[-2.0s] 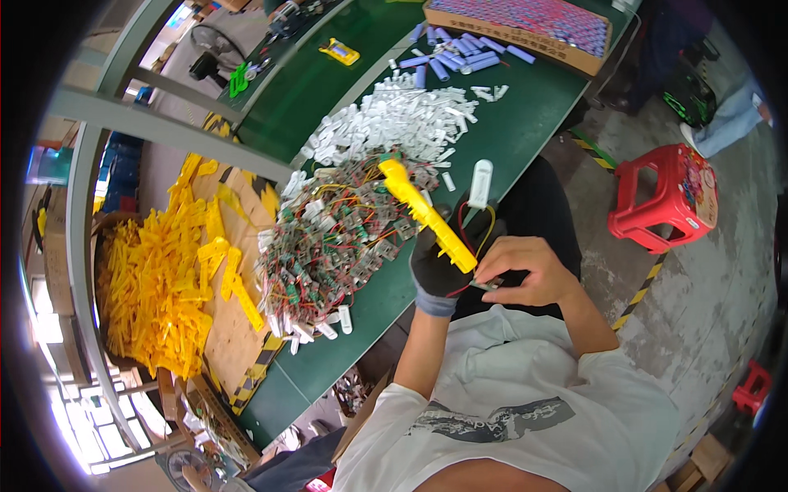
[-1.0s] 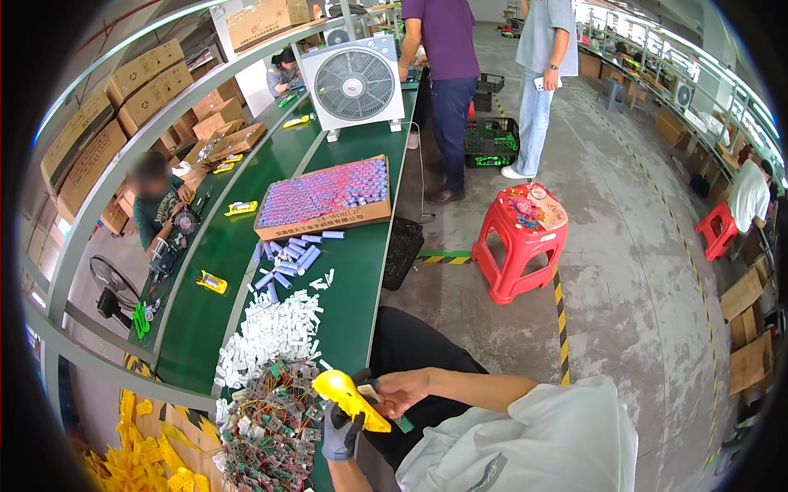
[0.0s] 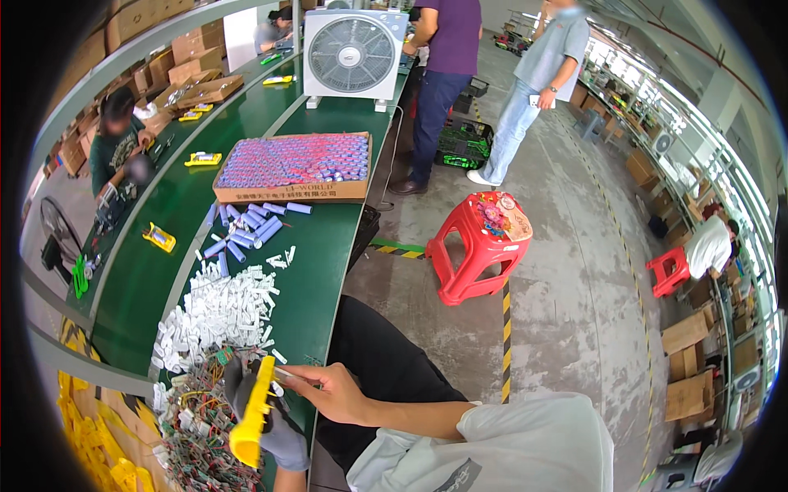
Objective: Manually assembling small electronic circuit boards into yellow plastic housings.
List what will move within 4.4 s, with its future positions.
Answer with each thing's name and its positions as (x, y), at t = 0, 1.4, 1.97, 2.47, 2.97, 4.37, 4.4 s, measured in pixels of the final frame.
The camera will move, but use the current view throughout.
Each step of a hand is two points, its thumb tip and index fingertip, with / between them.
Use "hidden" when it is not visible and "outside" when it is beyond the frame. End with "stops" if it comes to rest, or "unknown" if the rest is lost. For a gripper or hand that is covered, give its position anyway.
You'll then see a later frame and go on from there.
yellow plastic housing: (252, 412) (236, 411) (224, 381) (178, 376) (268, 381) (306, 401) (305, 401)
green circuit board with wires: (281, 375) (275, 389) (273, 397) (305, 405) (264, 370) (300, 393) (296, 392)
left hand: (272, 404)/(255, 393) (259, 401)/(237, 386) (241, 401)/(207, 381) (189, 381)/(156, 365) (274, 397)/(254, 377) (287, 400)/(300, 382) (284, 401)/(302, 384)
right hand: (289, 381)/(278, 363) (276, 385)/(271, 377) (295, 383)/(292, 380) (317, 407)/(295, 385) (260, 372)/(282, 374) (304, 387)/(310, 387) (302, 386)/(309, 386)

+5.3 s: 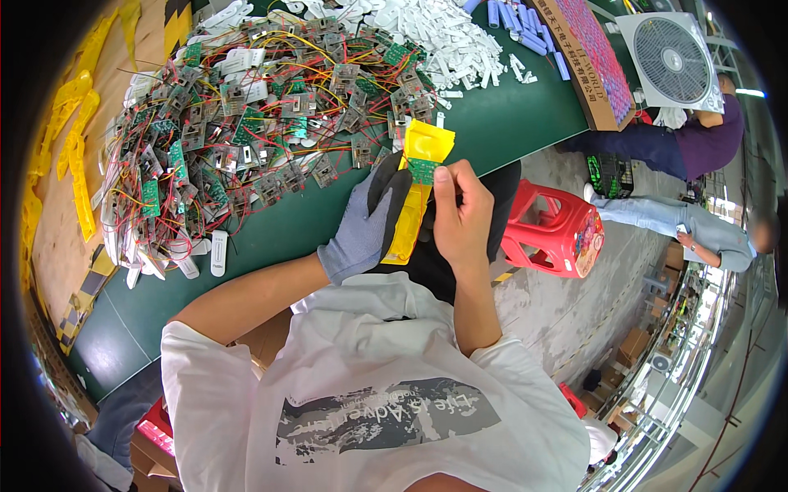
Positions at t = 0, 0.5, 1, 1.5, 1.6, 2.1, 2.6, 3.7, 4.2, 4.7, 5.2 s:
yellow plastic housing: (415, 193) (410, 192) (411, 192) (391, 190) (384, 176) (360, 189) (371, 191) (380, 199) (381, 196) stops
green circuit board with wires: (422, 172) (414, 171) (415, 169) (394, 171) (383, 161) (338, 184) (339, 192) hidden hidden hidden hidden
purple cylindrical battery: (532, 46) (532, 46) (532, 46) (532, 46) (532, 46) (532, 46) (532, 46) (532, 46) (532, 46) (533, 44) (525, 87)
left hand: (403, 176)/(414, 165) (396, 175)/(404, 167) (396, 173)/(406, 167) (383, 178)/(390, 162) (371, 175)/(374, 153) (316, 246)/(263, 237) (350, 204)/(356, 188) (355, 213)/(361, 195) (353, 216)/(358, 194) (354, 211)/(358, 193) (354, 208)/(361, 187)
right hand: (439, 171)/(439, 187) (431, 171)/(428, 192) (428, 179)/(426, 193) (417, 180)/(415, 187) (416, 191)/(421, 175) (394, 212)/(399, 177) (393, 210)/(390, 167) (445, 183)/(450, 180) (431, 214)/(434, 203) (523, 47)/(524, 40) (523, 90)/(532, 76)

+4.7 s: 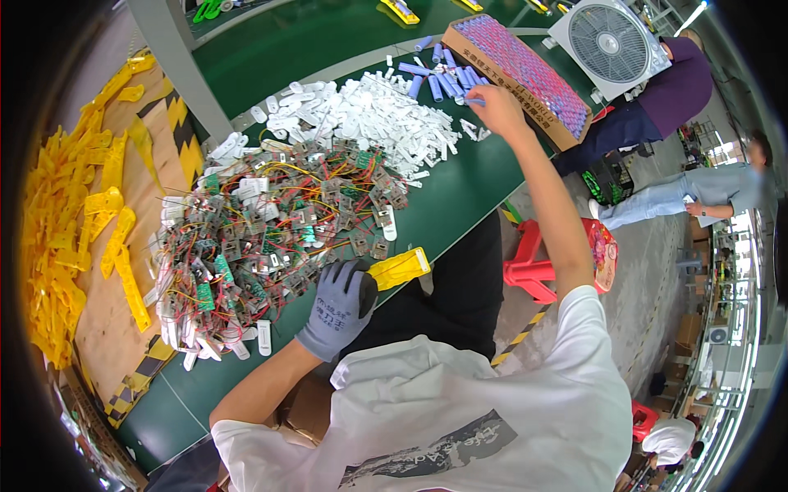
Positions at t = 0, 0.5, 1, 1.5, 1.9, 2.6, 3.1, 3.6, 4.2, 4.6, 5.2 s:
yellow plastic housing: (384, 274) (389, 272) (379, 276) (383, 275) (383, 246) (342, 291) (350, 288) (347, 290) (339, 269) (359, 243) (357, 239)
green circuit board with wires: hidden hidden hidden hidden (389, 236) (349, 276) (359, 276) (356, 278) (343, 255) (369, 233) (362, 229)
purple cylindrical battery: (475, 101) (466, 151) (391, 276) (394, 274) (433, 264) (382, 328) (387, 326) (384, 328) (367, 313) (388, 282) hidden
small white plastic piece: hidden hidden hidden hidden hidden hidden hidden hidden (436, 101) (438, 119) (394, 238)
left hand: (368, 292)/(366, 278) (367, 290)/(367, 272) (369, 290)/(367, 274) (368, 296)/(371, 265) (404, 305)/(360, 260) (363, 286)/(329, 248) (364, 283)/(344, 250) (364, 289)/(344, 249) (358, 257)/(337, 220) (374, 240)/(366, 206) (359, 235)/(357, 209)
right hand: (470, 106)/(469, 99) (471, 152)/(475, 136) (403, 282)/(399, 270) (410, 284)/(397, 265) (406, 292)/(425, 264) (454, 112)/(458, 105) (446, 104)/(452, 101) (437, 103)/(453, 100) (444, 111)/(449, 106) (438, 135)/(439, 119) (379, 240)/(375, 240)

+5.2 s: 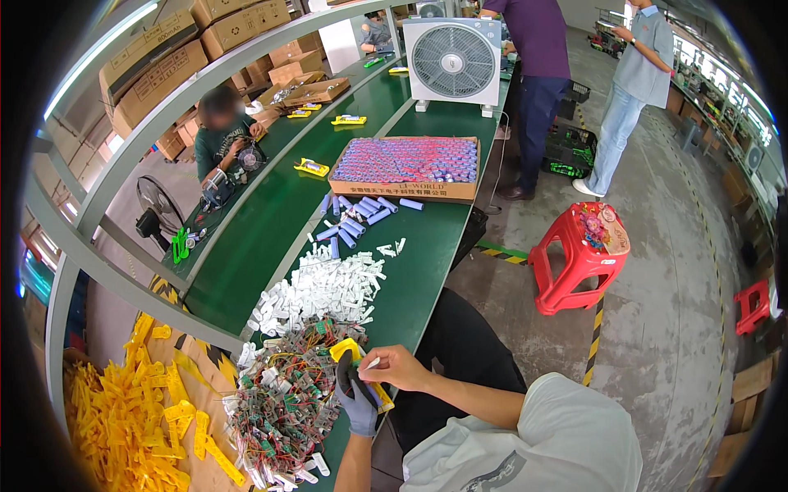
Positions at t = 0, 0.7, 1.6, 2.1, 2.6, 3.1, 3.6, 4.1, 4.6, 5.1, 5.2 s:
yellow plastic housing: (363, 373) (357, 376) (365, 373) (358, 374) (318, 338) (236, 247) (227, 262) stops
green circuit board with wires: (355, 367) (356, 362) (361, 362) (353, 363) (311, 340) hidden hidden hidden hidden hidden hidden
purple cylindrical battery: hidden hidden hidden hidden (335, 373) (287, 326) (253, 288) (231, 258) stops
yellow plastic housing: (224, 461) (224, 461) (224, 461) (224, 461) (224, 461) (224, 461) (224, 461) (224, 461) outside (478, 405) (452, 429)
left hand: (353, 372)/(345, 355) (355, 369)/(346, 356) (362, 366)/(356, 357) (357, 366)/(351, 356) (303, 336)/(292, 322) (224, 244)/(210, 249) (221, 247)/(202, 258) (255, 412)/(252, 400) outside (467, 426)/(456, 409) (456, 427)/(451, 409)
right hand: (362, 370)/(362, 371) (368, 371)/(362, 352) (373, 369)/(362, 349) (368, 370)/(357, 350) (363, 366)/(347, 340) (376, 395)/(375, 393) (382, 400)/(378, 394) (382, 385)/(381, 382) (379, 358)/(376, 354) (345, 291)/(337, 284) (350, 314)/(345, 306)

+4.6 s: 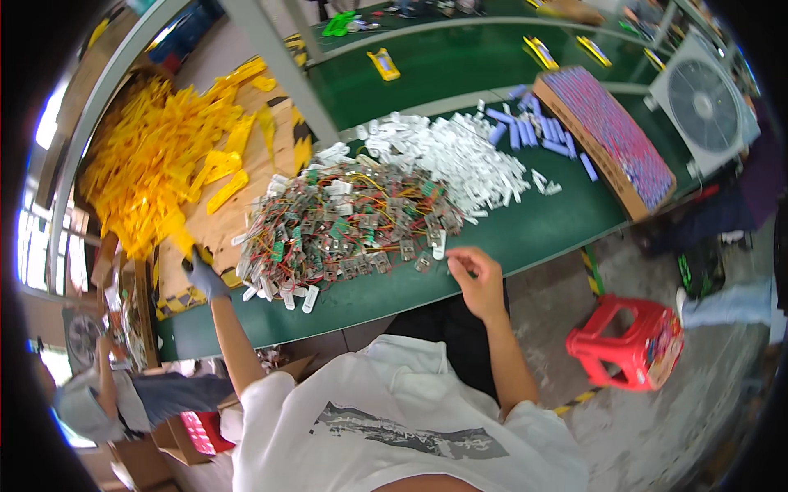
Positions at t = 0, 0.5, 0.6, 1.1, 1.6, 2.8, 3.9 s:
yellow plastic housing: (185, 242) (474, 374) (439, 371) (406, 323) (388, 310) (395, 278) (368, 238)
green circuit board with wires: (437, 242) (437, 242) (437, 242) (434, 242) (448, 236) (576, 136) hidden
left hand: (195, 248)/(197, 246) (452, 383)/(459, 361) (446, 376)/(458, 358) (427, 339)/(430, 324) (415, 320)/(415, 305) (417, 288)/(414, 273) (391, 260)/(357, 229)
right hand: (452, 261)/(452, 254) (480, 181)/(480, 168) (466, 203)/(468, 192) (436, 254)/(447, 222) (450, 245)/(465, 238) (583, 145)/(582, 130) (433, 301)/(444, 259)

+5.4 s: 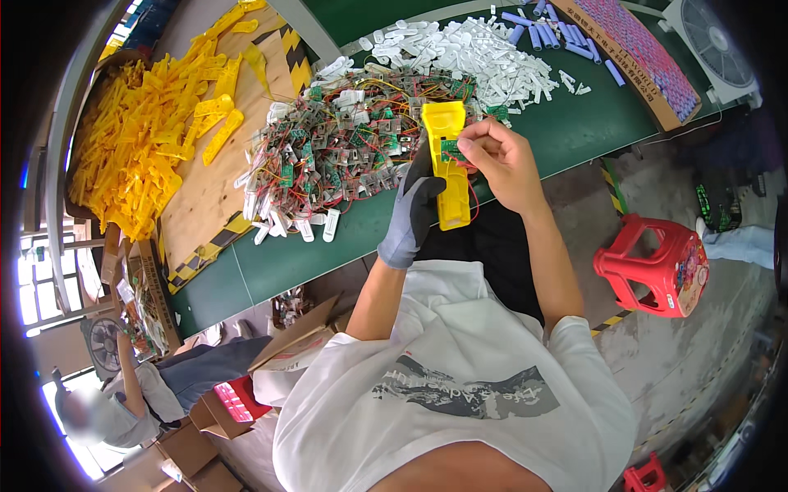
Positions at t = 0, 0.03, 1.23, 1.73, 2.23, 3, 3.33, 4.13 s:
yellow plastic housing: (449, 166) (450, 167) (449, 179) (445, 191) (449, 184) (446, 178) (440, 190) (426, 169)
green circuit board with wires: (452, 150) (452, 151) (450, 160) (444, 172) (448, 166) (450, 158) (450, 177) (441, 168)
left hand: (438, 182)/(442, 138) (438, 181)/(442, 137) (435, 173)/(439, 159) (428, 183)/(426, 165) (438, 174)/(444, 171) (438, 171)/(436, 147) (434, 192)/(429, 169) (427, 185)/(414, 157)
right hand: (462, 144)/(461, 142) (462, 144)/(461, 142) (466, 166)/(470, 170) (458, 176)/(464, 182) (462, 173)/(464, 177) (458, 178)/(462, 161) (455, 192)/(458, 181) (444, 187)/(450, 178)

